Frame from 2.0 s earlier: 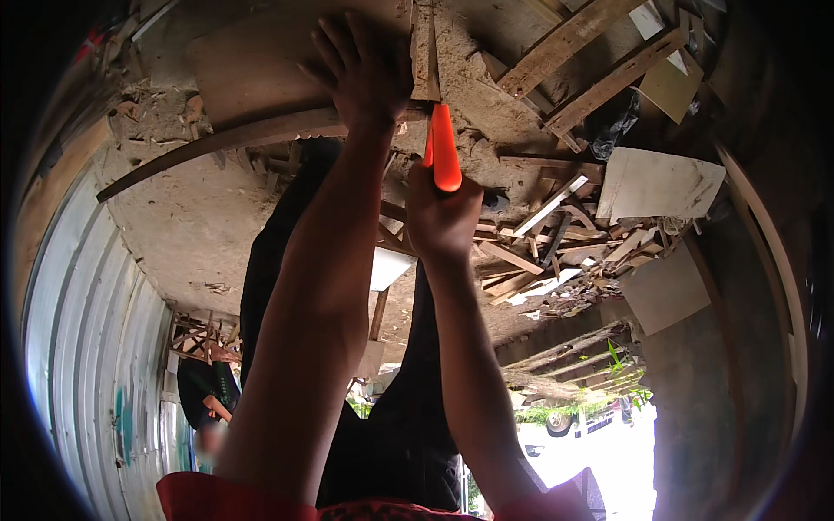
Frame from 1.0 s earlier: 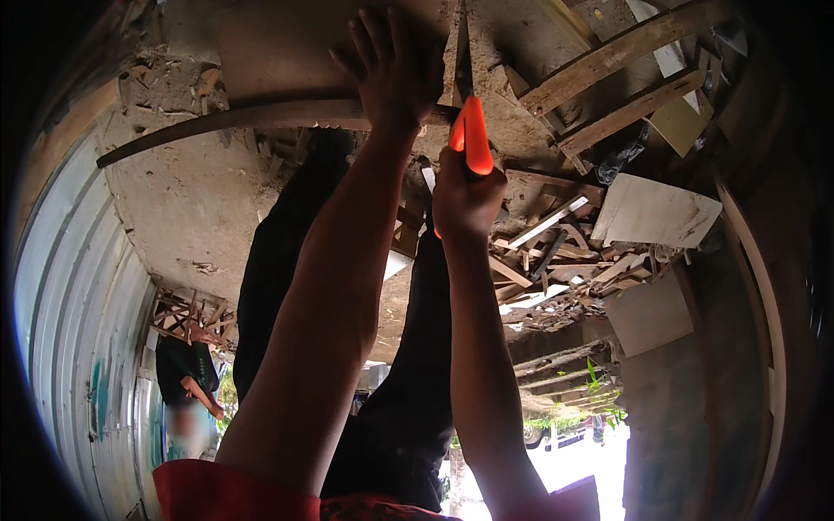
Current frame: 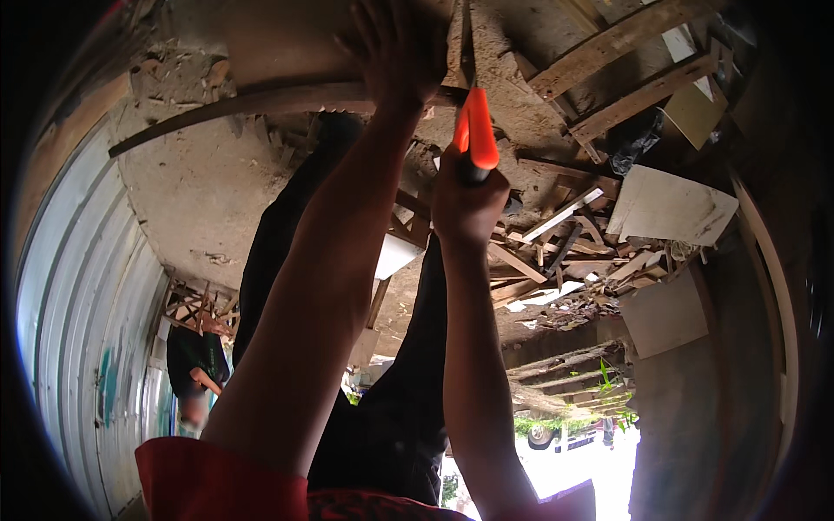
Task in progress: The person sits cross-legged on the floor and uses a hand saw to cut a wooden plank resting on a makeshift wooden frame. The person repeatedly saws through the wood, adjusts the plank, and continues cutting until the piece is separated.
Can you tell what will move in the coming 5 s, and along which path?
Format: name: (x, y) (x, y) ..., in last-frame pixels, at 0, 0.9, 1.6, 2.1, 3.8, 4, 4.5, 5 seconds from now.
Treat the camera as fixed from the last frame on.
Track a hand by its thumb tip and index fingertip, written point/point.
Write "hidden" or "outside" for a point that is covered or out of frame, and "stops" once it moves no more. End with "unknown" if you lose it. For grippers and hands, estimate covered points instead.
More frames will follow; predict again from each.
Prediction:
orange-handled hand saw: (473, 99) (474, 199) (472, 103) (472, 87) (456, 233) (452, 249) (461, 218) (465, 217)
right hand: (456, 146)/(452, 174) (456, 260)/(457, 262) (447, 154)/(448, 167) (443, 170)/(446, 173) (440, 331)/(445, 341) (430, 349)/(435, 353) (441, 299)/(446, 295) (450, 296)/(463, 269)

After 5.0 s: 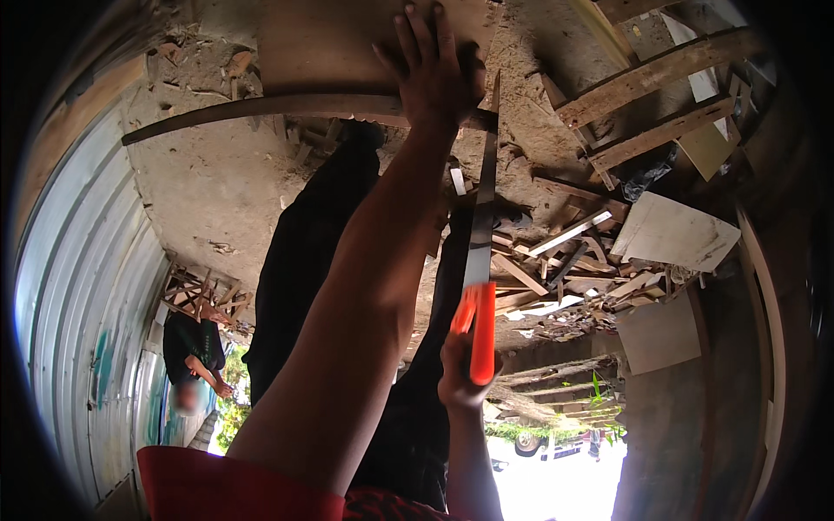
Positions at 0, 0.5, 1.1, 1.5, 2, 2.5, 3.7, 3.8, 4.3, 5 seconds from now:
orange-handled hand saw: (481, 241) (468, 258) (471, 264) (465, 251) (469, 250) (490, 193) (476, 241) (498, 184) (473, 239) (506, 202)
long narrow wooden plank: (310, 106) (322, 104) (335, 106) (344, 108) (341, 107) (321, 101) (335, 107) stops
right hand: (457, 315)/(472, 290) (437, 332)/(438, 344) (439, 340)/(442, 335) (431, 325)/(432, 332) (430, 328)/(434, 325) (445, 265)/(445, 277) (444, 301)/(446, 310) (459, 242)/(459, 254) (437, 303)/(439, 306) (477, 264)/(485, 268)

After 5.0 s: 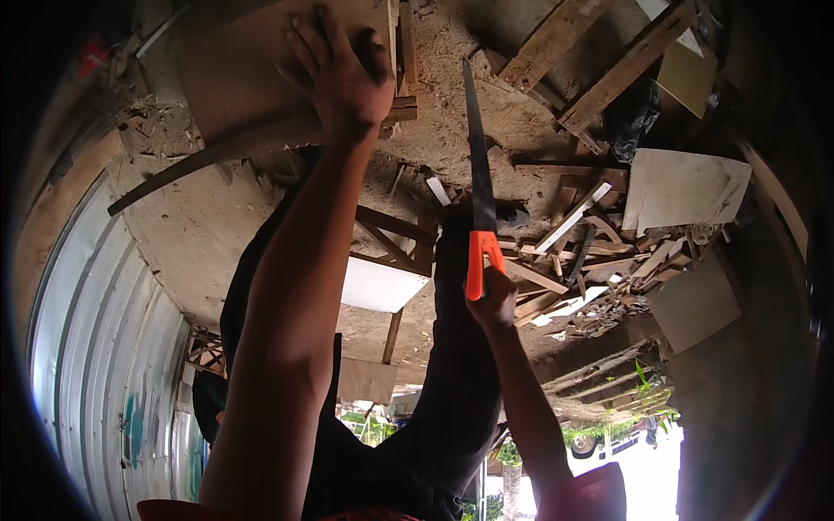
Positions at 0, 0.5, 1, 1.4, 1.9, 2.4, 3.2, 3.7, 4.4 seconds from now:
orange-handled hand saw: (482, 195) (498, 122) stops
long narrow wooden plank: (258, 141) (281, 140) (256, 140) (277, 134) (402, 291) (375, 314) (522, 395) hidden (683, 165)
left hand: (378, 36)/(323, 6) (373, 40)/(329, 4) (354, 28)/(340, 1) (379, 117)/(362, 73) (472, 267)/(471, 147) (377, 166)/(380, 113) (460, 352)/(452, 388) unknown
right hand: (469, 273)/(478, 275) (444, 142)/(458, 90) (401, 91)/(410, 72) (519, 140)/(525, 120) (635, 402)/(661, 373) (472, 419)/(503, 438) (524, 402)/(585, 429) (489, 376)/(633, 423) (563, 241)/(584, 238)

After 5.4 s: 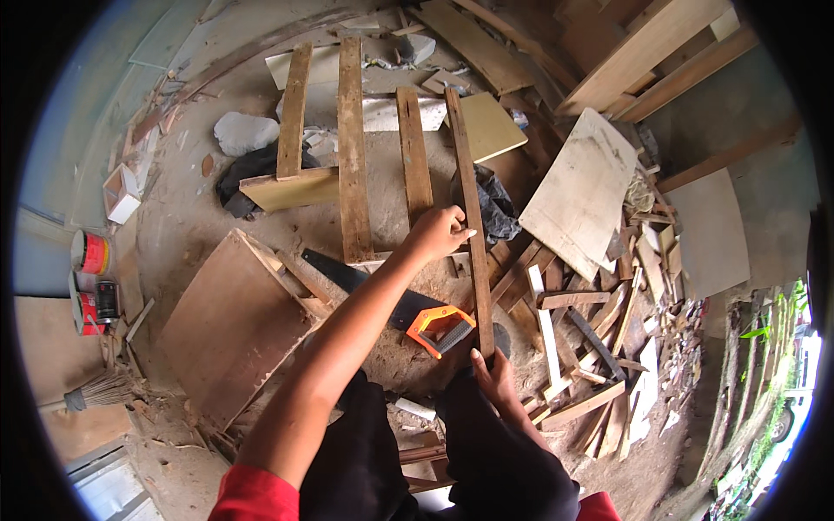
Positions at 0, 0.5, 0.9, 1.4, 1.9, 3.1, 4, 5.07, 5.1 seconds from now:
long narrow wooden plank: (472, 221) (477, 240) (471, 247) (475, 248) (472, 242) (469, 245) stops
left hand: (474, 235)/(464, 219) (475, 231)/(470, 193) (466, 232)/(461, 196) (468, 235)/(464, 198) (466, 235)/(465, 198) (464, 235)/(464, 205) (465, 236)/(462, 208) stops
right hand: (474, 351)/(485, 358) (478, 339)/(480, 353) (480, 254)/(468, 264) (476, 255)/(468, 270) (476, 260)/(467, 273) (473, 267)/(464, 279) (480, 263)/(466, 265) (474, 260)/(464, 267) (474, 261)/(464, 268)

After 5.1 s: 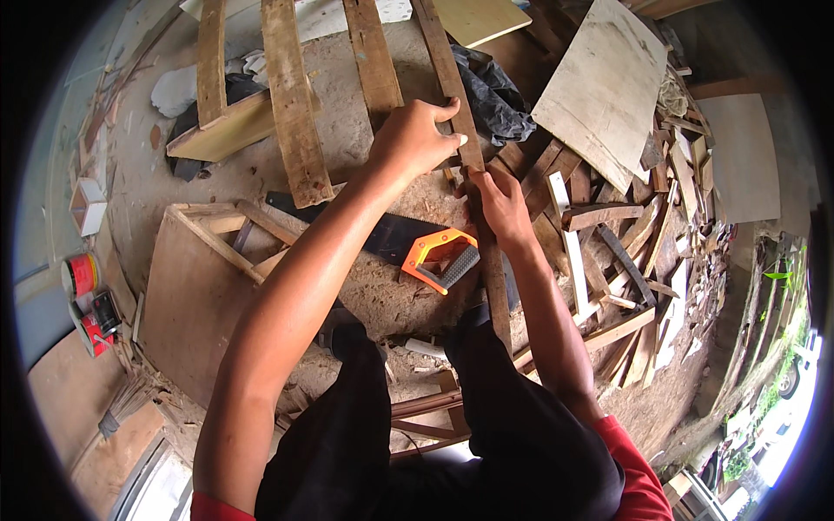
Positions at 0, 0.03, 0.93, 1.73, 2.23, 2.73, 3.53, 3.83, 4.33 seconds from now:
long narrow wooden plank: (470, 154) (470, 155) (471, 155) outside outside (264, 266) (273, 222) (262, 217) (285, 201)
left hand: (461, 140)/(453, 106) (461, 139)/(454, 107) (450, 156)/(449, 114) outside outside/(258, 500) (238, 307)/(228, 286) (249, 248)/(227, 236) (250, 239)/(224, 225) (275, 216)/(249, 201)
right hand: (476, 168)/(465, 178) (476, 169)/(465, 179) (477, 187)/(477, 199) outside/(514, 493) outside/(393, 492) (478, 373)/(487, 350) (473, 347)/(483, 317) (475, 344)/(483, 314) (452, 322)/(456, 292)

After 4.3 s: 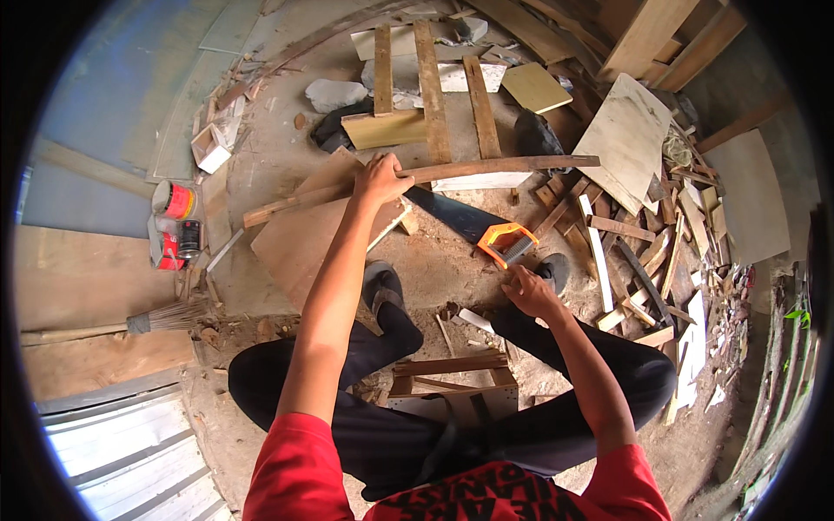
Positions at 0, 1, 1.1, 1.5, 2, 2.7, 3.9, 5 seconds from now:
orange-handled hand saw: (469, 223) (469, 223) (478, 226) (518, 295) (443, 265) (446, 275) (449, 272) (445, 244)
right hand: (508, 289)/(513, 268) (496, 265)/(503, 250) (497, 262)/(502, 249) (542, 330)/(539, 335) (449, 325)/(456, 315) (458, 337)/(464, 323) (464, 335)/(466, 324) (463, 317)/(464, 309)

